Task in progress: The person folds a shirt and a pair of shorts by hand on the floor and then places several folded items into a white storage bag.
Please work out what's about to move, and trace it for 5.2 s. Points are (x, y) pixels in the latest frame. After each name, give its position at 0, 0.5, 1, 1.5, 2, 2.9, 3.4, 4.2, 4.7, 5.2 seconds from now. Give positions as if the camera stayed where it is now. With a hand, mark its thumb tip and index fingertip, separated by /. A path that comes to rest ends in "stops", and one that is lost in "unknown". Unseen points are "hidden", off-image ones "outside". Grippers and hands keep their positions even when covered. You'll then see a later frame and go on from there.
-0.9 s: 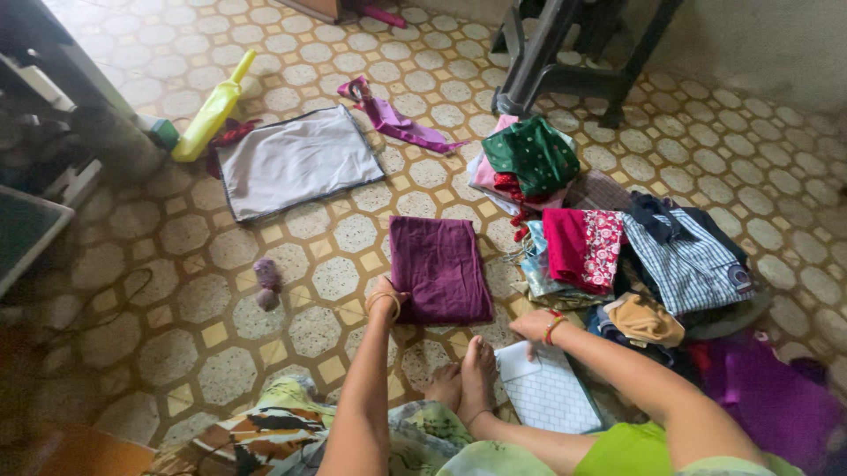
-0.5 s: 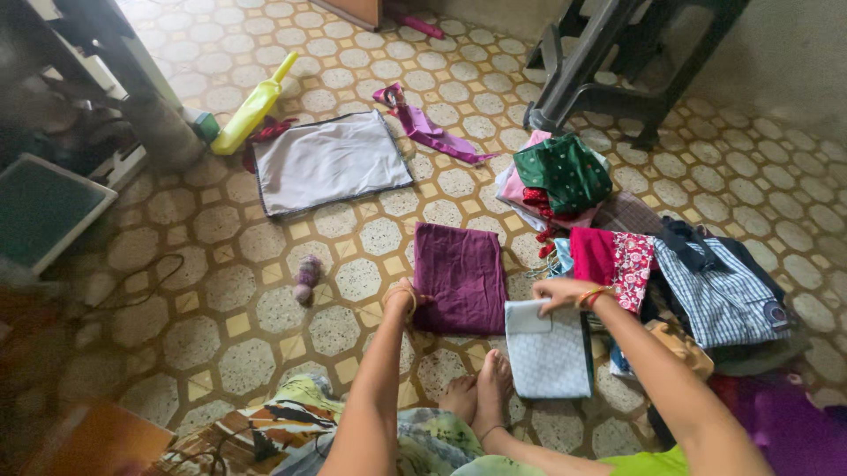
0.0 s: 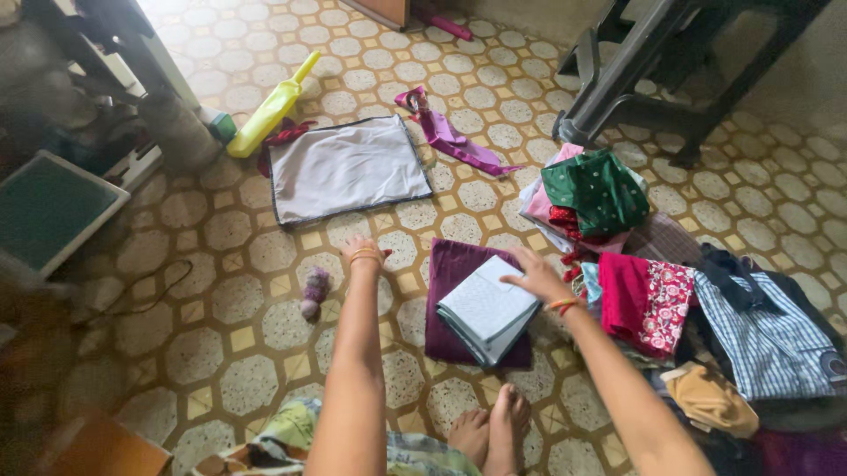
folded white checked cloth: (488, 308) (502, 306) (502, 306) (502, 306) (502, 306) (502, 306) (502, 306) (502, 306) (502, 306) (502, 332)
white storage bag with dark trim: (348, 169) (348, 169) (395, 101) (523, 213) (481, 325) (493, 298) (493, 312) (485, 329) (463, 300) (434, 260)
left hand: (394, 251)/(368, 244) (379, 209)/(363, 195) (369, 70)/(395, 58) (460, 137)/(469, 103) (425, 303)/(410, 278) (421, 285)/(423, 272) (436, 265)/(435, 263) (435, 274)/(443, 266) (407, 245)/(410, 255) (378, 208)/(394, 214)
right hand: (499, 281)/(508, 247) (456, 315)/(459, 284) (456, 257)/(463, 234) (640, 222)/(628, 218) (538, 330)/(546, 338) (549, 318)/(544, 306) (551, 317)/(549, 307) (569, 313)/(565, 309) (565, 279)/(553, 275) (539, 299)/(537, 298)

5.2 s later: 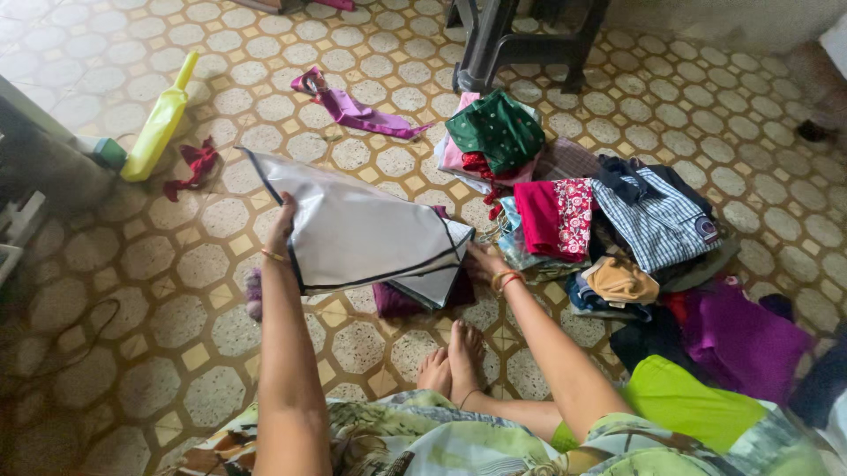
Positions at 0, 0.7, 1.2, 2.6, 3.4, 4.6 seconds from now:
folded white checked cloth: (435, 279) (436, 261) (437, 327) (430, 323) stops
white storage bag with dark trim: (360, 231) (348, 223) (378, 210) (359, 224) stops
folded red floral garment: (553, 217) (553, 217) (553, 217) (534, 182) (405, 223) (400, 247)
bundle of light blue and pale green clothes: (519, 243) (519, 243) (519, 243) (519, 243) (519, 243) (531, 184)
left hand: (289, 193)/(308, 196) (289, 178)/(310, 176) (336, 212)/(345, 224) (463, 193)/(455, 190) (387, 223)/(393, 221) (396, 218)/(353, 215)
right hand: (465, 243)/(465, 244) (451, 254)/(461, 249) (446, 309)/(448, 284) (541, 189)/(542, 182) (515, 279)/(533, 231) (555, 181)/(548, 199)

